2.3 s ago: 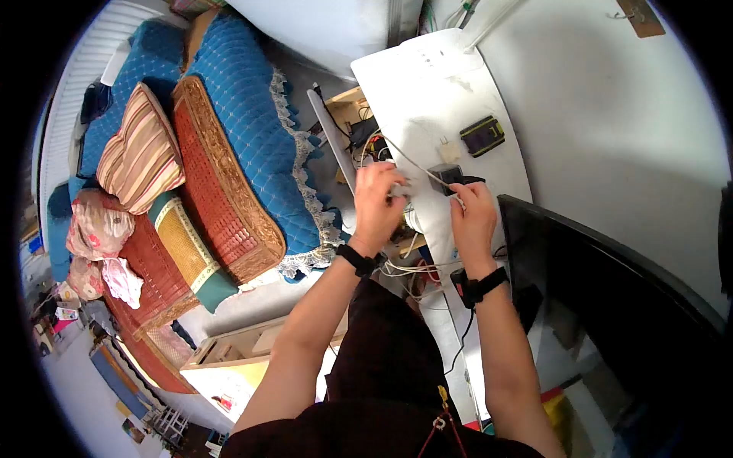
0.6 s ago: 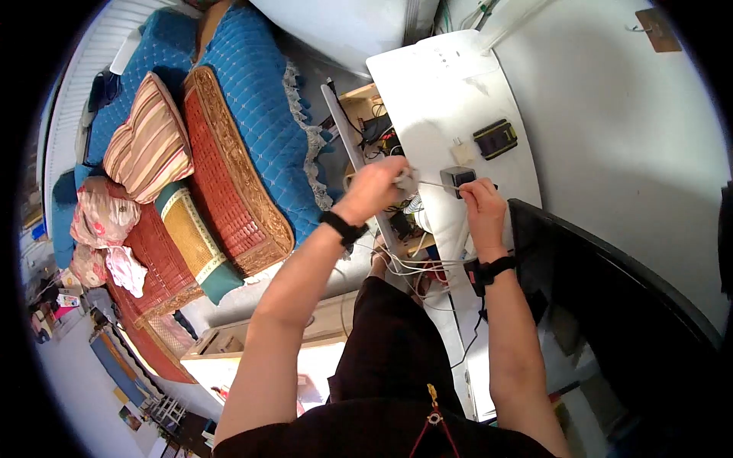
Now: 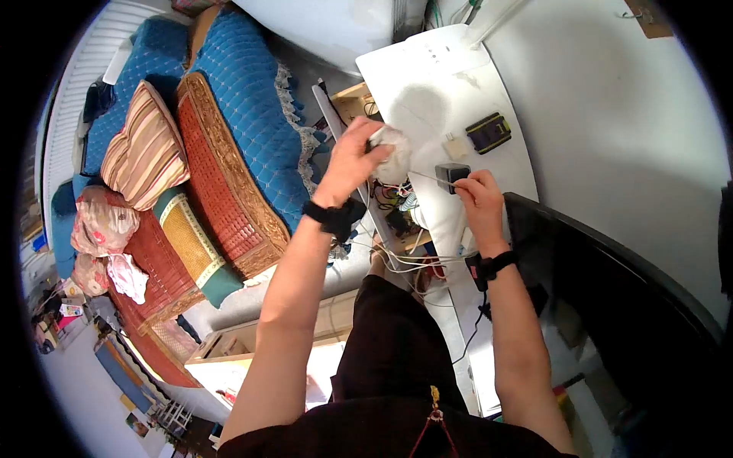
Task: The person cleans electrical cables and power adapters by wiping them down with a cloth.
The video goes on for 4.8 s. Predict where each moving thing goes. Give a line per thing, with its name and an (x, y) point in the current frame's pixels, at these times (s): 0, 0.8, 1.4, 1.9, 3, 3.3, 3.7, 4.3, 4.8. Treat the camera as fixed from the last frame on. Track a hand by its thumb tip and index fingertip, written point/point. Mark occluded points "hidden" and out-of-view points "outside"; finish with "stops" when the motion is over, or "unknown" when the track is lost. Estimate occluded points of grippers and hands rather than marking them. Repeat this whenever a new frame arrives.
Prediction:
grey cleaning cloth: (391, 155) (455, 183) (444, 200) (455, 197) (434, 216) (411, 242) (437, 218) (379, 309) (360, 319)
black power adapter with white cord: (450, 177) (465, 172) (460, 175) (455, 175) (453, 176) (459, 177) (462, 178) (467, 183) (469, 189)
left hand: (387, 149)/(389, 130) (451, 195)/(451, 176) (454, 191)/(444, 185) (444, 202)/(447, 192) (436, 219)/(428, 208) (413, 245)/(405, 229) (448, 208)/(439, 197) (374, 303)/(374, 288) (359, 317)/(355, 304)
right hand: (460, 189)/(461, 185) (470, 191)/(468, 180) (464, 185)/(461, 196) (455, 181)/(459, 188) (454, 181)/(456, 190) (464, 179)/(460, 187) (460, 190)/(453, 195) (464, 185)/(461, 192) (458, 211)/(447, 210)

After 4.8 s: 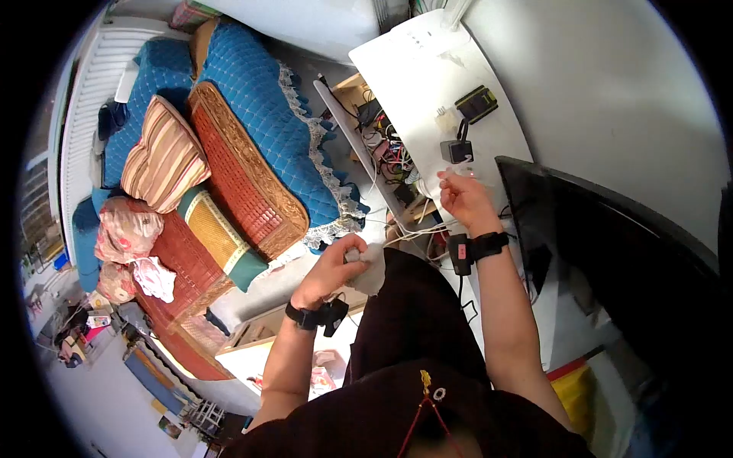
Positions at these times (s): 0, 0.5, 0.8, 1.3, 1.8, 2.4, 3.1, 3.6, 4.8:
grey cleaning cloth: (369, 268) (391, 277) (396, 272) (437, 272) (440, 269) (385, 269) (446, 238) (435, 268) (420, 290)
black power adapter with white cord: (456, 152) (464, 162) (464, 171) (465, 174) (464, 172) stops
left hand: (368, 266)/(364, 256) (379, 271)/(384, 259) (359, 260)/(387, 251) (438, 271)/(432, 248) (441, 268)/(442, 259) (375, 269)/(381, 258) (448, 236)/(435, 221) (437, 273)/(429, 264) (423, 292)/(418, 283)
right hand: (448, 172)/(439, 173) (440, 227)/(425, 218) (441, 241)/(431, 241) (438, 246)/(434, 243) (456, 218)/(447, 220) (460, 215)/(453, 222) (452, 218)/(445, 216) (450, 213)/(447, 217) (454, 211)/(451, 216)

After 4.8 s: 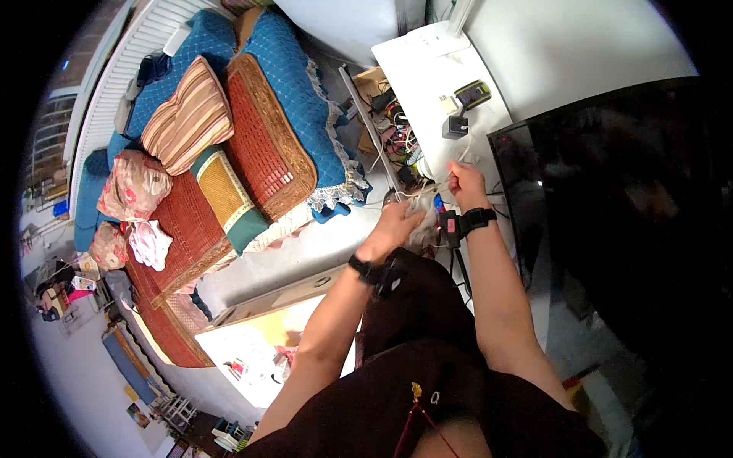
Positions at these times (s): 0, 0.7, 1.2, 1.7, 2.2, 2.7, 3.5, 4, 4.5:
grey cleaning cloth: (420, 218) (410, 169) (448, 178) (381, 253) (451, 159) (408, 239) (452, 173) (409, 235) (395, 226)
left hand: (424, 216)/(418, 214) (406, 157)/(400, 152) (449, 181)/(439, 166) (379, 253)/(375, 246) (449, 165)/(440, 153) (410, 240)/(402, 226) (454, 160)/(460, 164) (409, 228)/(406, 224) (386, 214)/(399, 214)
right hand: (452, 161)/(449, 166) (456, 162)/(455, 171) (457, 154)/(456, 160) (466, 152)/(465, 161) (453, 153)/(452, 159) (468, 149)/(466, 157) (456, 150)/(451, 154) (475, 146)/(475, 151) (489, 144)/(471, 151)

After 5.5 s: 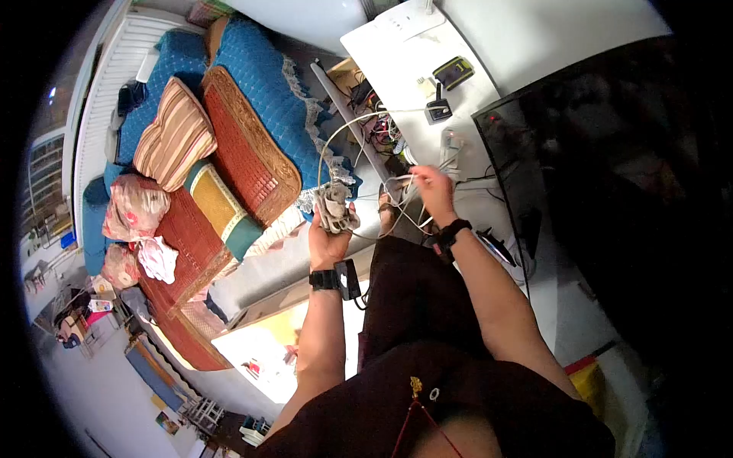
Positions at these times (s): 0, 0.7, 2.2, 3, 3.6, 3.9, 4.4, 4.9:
grey cleaning cloth: (333, 207) (278, 214) (461, 143) (358, 192) (378, 186) (358, 220) (250, 280) (218, 275)
long white charging cable: (401, 180) (400, 171) (452, 168) (411, 165) (388, 163) (403, 172) (341, 210) (331, 208)
left hand: (317, 208)/(327, 195) (273, 212)/(271, 208) (464, 146)/(454, 139) (366, 194)/(364, 187) (382, 184)/(386, 177) (361, 222)/(356, 208) (251, 281)/(246, 265) (218, 276)/(216, 266)
right hand: (417, 178)/(414, 170) (426, 173)/(426, 171) (467, 151)/(465, 152) (461, 141)/(456, 146) (422, 151)/(408, 151) (475, 136)/(467, 139) stops

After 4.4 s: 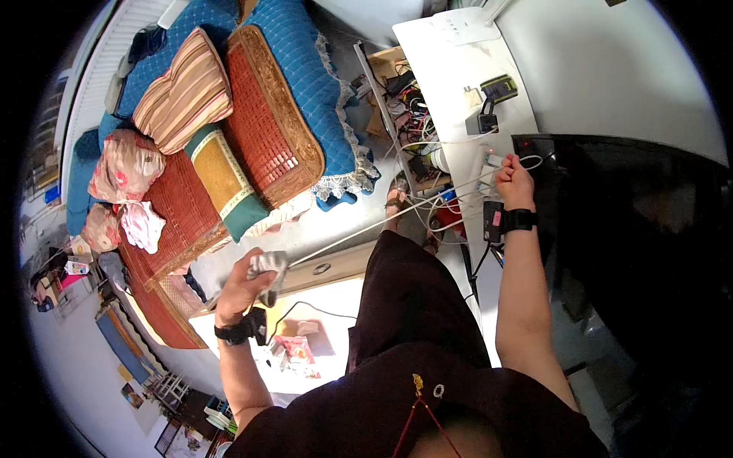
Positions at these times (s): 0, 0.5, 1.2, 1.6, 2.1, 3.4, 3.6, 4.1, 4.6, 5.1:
grey cleaning cloth: (269, 273) (222, 259) (331, 178) (460, 185) (469, 177) (477, 166) (476, 169) (465, 180) (473, 174) (481, 178)
long white charging cable: (401, 213) (380, 206) (410, 162) (481, 199) (499, 198) (468, 191) (462, 195) (455, 220) stops
left hand: (271, 274)/(265, 255) (223, 260)/(220, 248) (335, 181)/(324, 167) (463, 185)/(452, 174) (469, 175)/(462, 169) (473, 157)/(461, 151) (472, 161)/(463, 152) (460, 150)/(467, 156) (457, 155)/(462, 156) (460, 178)/(459, 174)
right hand: (516, 154)/(508, 155) (514, 156)/(506, 157) (489, 168)/(484, 165) (503, 190)/(498, 190) (521, 176)/(511, 170) (492, 180)/(487, 183) (488, 177)/(484, 181) (487, 176)/(489, 181) (492, 170)/(491, 177) (518, 174)/(507, 171)

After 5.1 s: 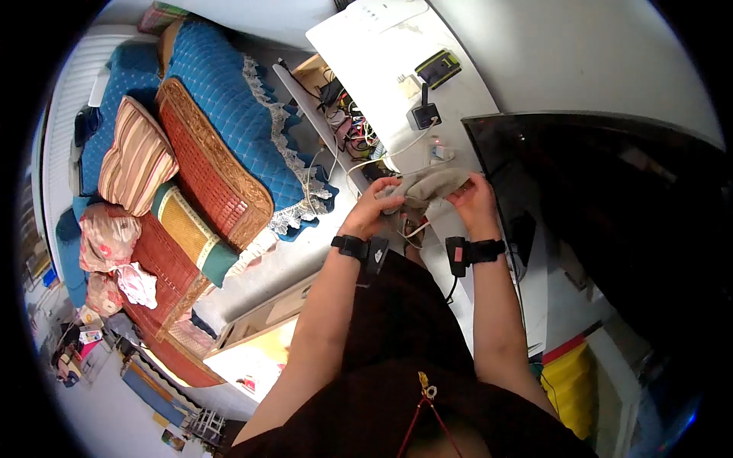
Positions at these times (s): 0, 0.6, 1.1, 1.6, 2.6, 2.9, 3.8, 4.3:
grey cleaning cloth: (426, 185) (414, 200) (435, 188) (446, 178) (425, 211) (428, 197) (451, 158) (451, 164)
long white charging cable: (413, 230) (413, 230) (413, 230) (432, 167) (427, 182) (435, 190) (397, 211) (397, 191)
left hand: (400, 192)/(400, 185) (397, 191)/(401, 177) (430, 176)/(421, 166) (450, 179)/(445, 168) (428, 213)/(422, 206) (427, 195)/(419, 190) (461, 190)/(458, 180) (442, 180)/(439, 175)
right hand: (471, 170)/(458, 168) (428, 209)/(418, 207) (455, 197)/(452, 187) (447, 176)/(445, 170) (441, 177)/(441, 171) (443, 183)/(443, 171) (449, 176)/(446, 174) (443, 178)/(446, 179)

